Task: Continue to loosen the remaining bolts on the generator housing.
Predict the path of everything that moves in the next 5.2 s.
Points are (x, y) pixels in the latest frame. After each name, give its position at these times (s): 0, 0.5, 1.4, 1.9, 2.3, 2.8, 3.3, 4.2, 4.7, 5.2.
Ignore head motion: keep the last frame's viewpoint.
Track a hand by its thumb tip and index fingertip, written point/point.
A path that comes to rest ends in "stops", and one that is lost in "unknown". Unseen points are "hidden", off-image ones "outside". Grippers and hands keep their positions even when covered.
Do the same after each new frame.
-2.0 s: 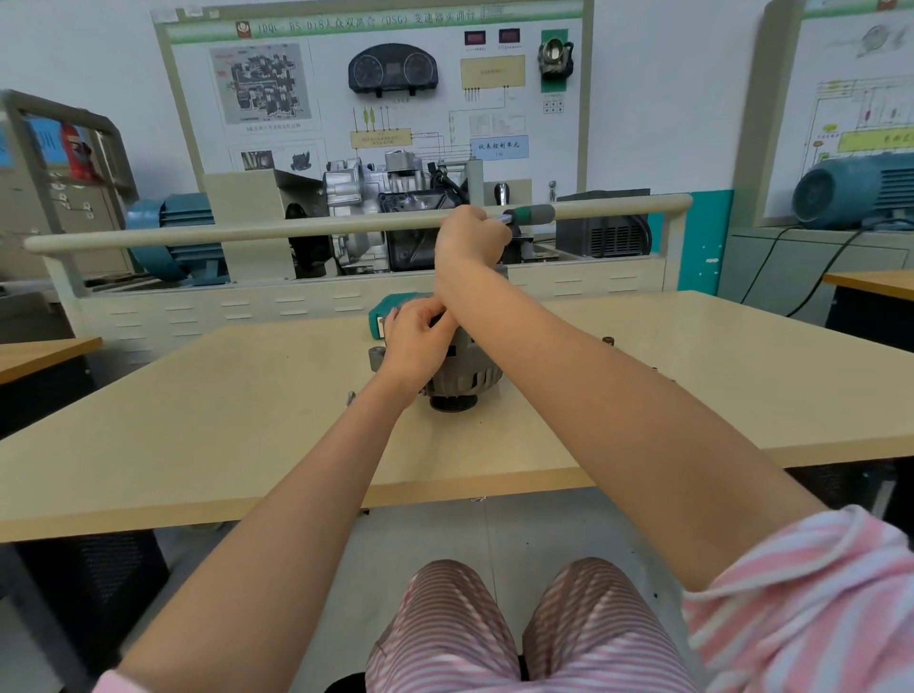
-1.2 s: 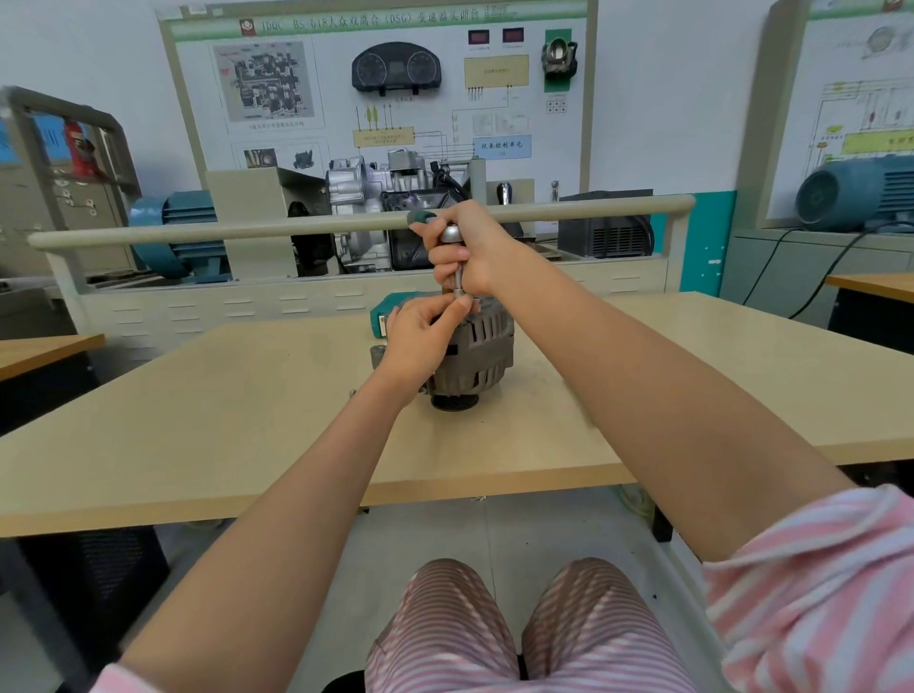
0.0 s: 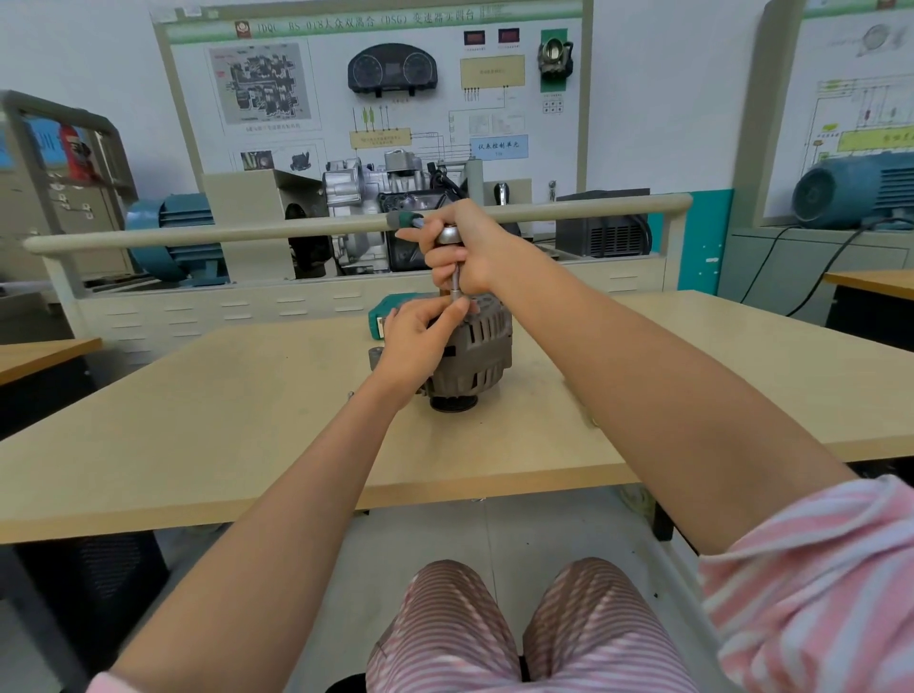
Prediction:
ratchet wrench with green handle and extension: (444, 233) (468, 220) (448, 232) (470, 226) (510, 226) (452, 232) (494, 225) (448, 232) (508, 222) (454, 228)
left hand: (465, 296)/(482, 311) (458, 303)/(474, 319) (461, 293)/(478, 310) (458, 301)/(477, 312) (443, 323)/(460, 336) (464, 295)/(481, 302) (456, 307)/(478, 321) (464, 299)/(481, 307) (450, 317)/(465, 325) (461, 296)/(480, 315)
right hand: (422, 237)/(395, 244) (468, 223)/(454, 218) (433, 232)/(418, 229) (466, 229)/(447, 226) (486, 225)/(479, 231) (431, 238)/(424, 230) (475, 227)/(462, 227) (422, 238)/(399, 240) (481, 222)/(471, 230) (452, 221)/(443, 222)

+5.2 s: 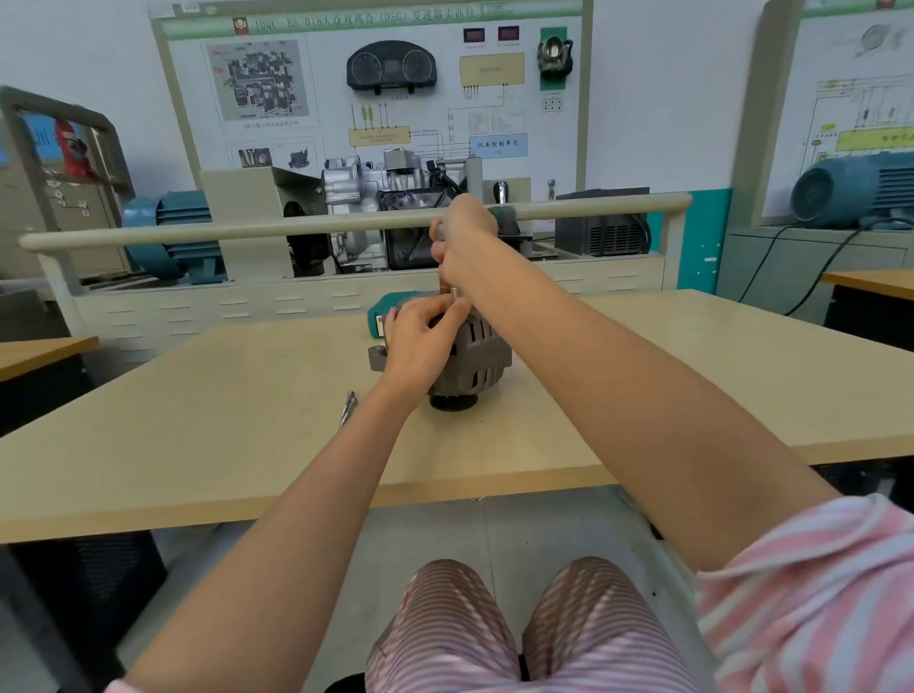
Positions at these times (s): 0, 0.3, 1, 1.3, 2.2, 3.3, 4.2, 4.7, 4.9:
ratchet wrench with green handle and extension: (454, 226) (447, 231) (510, 220) (480, 217) (450, 232) (447, 231) (459, 224) (446, 230) (454, 231)
left hand: (461, 294)/(481, 314) (461, 291)/(477, 308) (448, 319)/(464, 331) (460, 302)/(483, 325) (465, 295)/(482, 302) (463, 294)/(481, 305) (458, 296)/(477, 312) (464, 295)/(481, 299) (466, 295)/(481, 298)
right hand: (453, 219)/(443, 220) (427, 236)/(416, 232) (464, 219)/(474, 228) (447, 225)/(456, 222) (437, 232)/(440, 226) (423, 234)/(435, 225) (443, 228)/(433, 228) (420, 236)/(406, 234) (431, 232)/(435, 226)

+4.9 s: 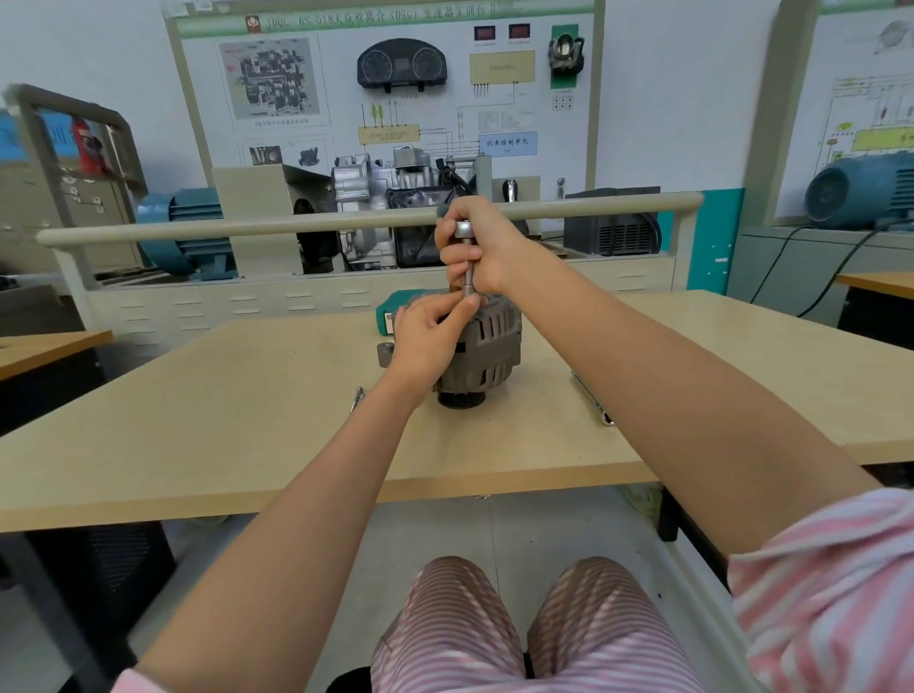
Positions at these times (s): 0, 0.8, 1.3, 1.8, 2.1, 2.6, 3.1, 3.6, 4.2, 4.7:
ratchet wrench with green handle and extension: (464, 229) (459, 230) (462, 230) (510, 218) (460, 228) (447, 231) (506, 215) (459, 227) (523, 220) (466, 227)
left hand: (476, 293)/(491, 296) (468, 290)/(491, 295) (471, 295)/(486, 296) (463, 296)/(487, 310) (457, 290)/(486, 294) (468, 292)/(487, 296) (474, 296)/(478, 296) (471, 295)/(479, 293) (462, 309)/(460, 307) (474, 295)/(485, 299)
right hand: (441, 230)/(445, 224) (437, 232)/(432, 229) (443, 224)/(444, 222) (474, 224)/(478, 219) (459, 226)/(453, 225) (421, 230)/(415, 229) (466, 216)/(471, 208) (427, 228)/(414, 232) (483, 215)/(485, 227) (457, 226)/(438, 228)

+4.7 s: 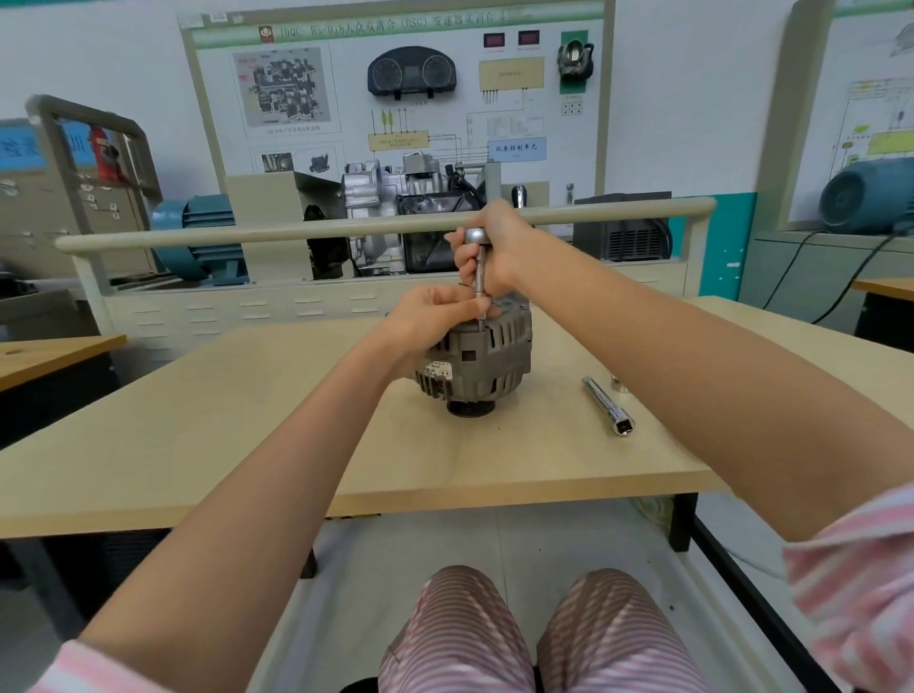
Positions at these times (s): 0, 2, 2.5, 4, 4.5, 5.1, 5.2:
ratchet wrench with green handle and extension: (477, 236) (522, 220) (469, 241) (476, 238) (501, 226) (471, 237) (470, 236)
left hand: (485, 303)/(495, 308) (488, 303)/(479, 297) (480, 301)/(489, 302) (488, 297)/(498, 300) stops
right hand: (467, 235)/(449, 237) (481, 210)/(464, 215) (448, 243)/(420, 246) (478, 228)/(466, 223) (486, 227)/(468, 222) (454, 238)/(430, 234) (463, 232)/(448, 227)

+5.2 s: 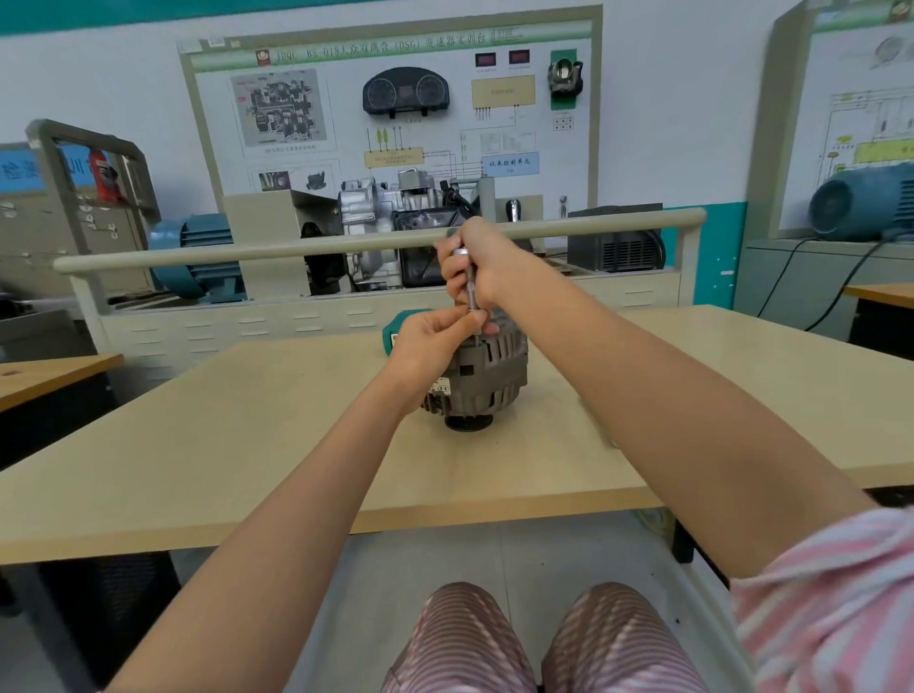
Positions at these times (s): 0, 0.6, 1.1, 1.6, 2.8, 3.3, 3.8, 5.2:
ratchet wrench with green handle and extension: (464, 253) (459, 252) (513, 242) (505, 240) (462, 253) (518, 235) (460, 252) (473, 249)
right hand: (458, 248)/(442, 244) (450, 253)/(432, 249) (486, 245)/(488, 240) (478, 247)/(470, 238) (449, 256)/(442, 245) (478, 241)/(486, 240) (454, 250)/(442, 246) (474, 249)/(459, 242)

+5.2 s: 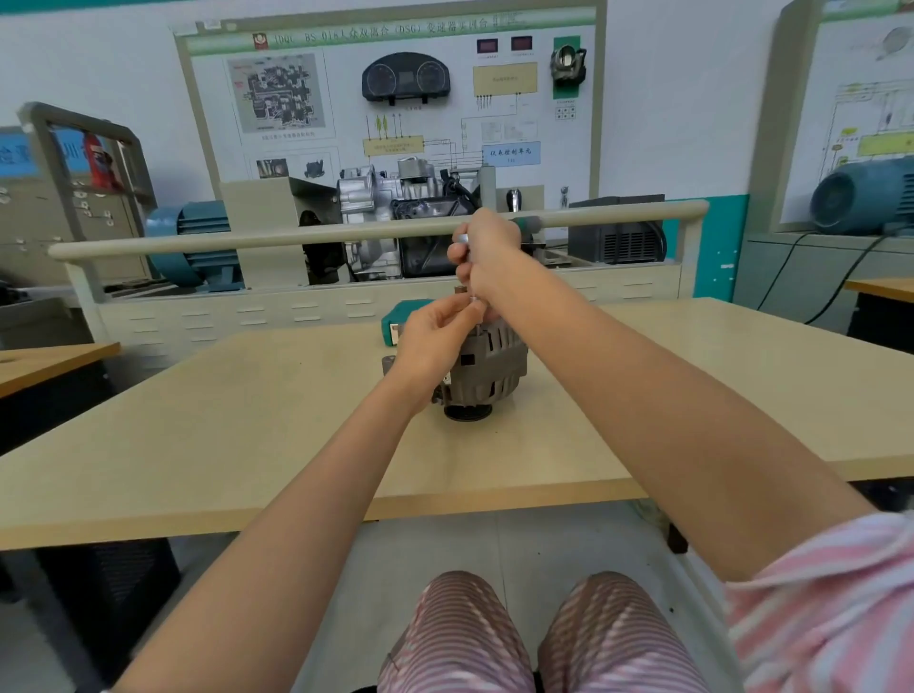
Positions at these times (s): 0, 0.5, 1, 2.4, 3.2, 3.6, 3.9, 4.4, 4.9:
ratchet wrench with green handle and extension: (474, 237) (519, 224) (465, 240) (472, 240) (470, 240) (485, 230) (466, 240) (471, 240) (519, 226)
right hand: (475, 237)/(460, 230) (487, 236)/(487, 226) (444, 246)/(427, 237) (447, 242)/(439, 231) (449, 242)/(439, 231) (471, 236)/(457, 231) (461, 240)/(451, 233) (452, 239)/(443, 234) (500, 235)/(495, 219)

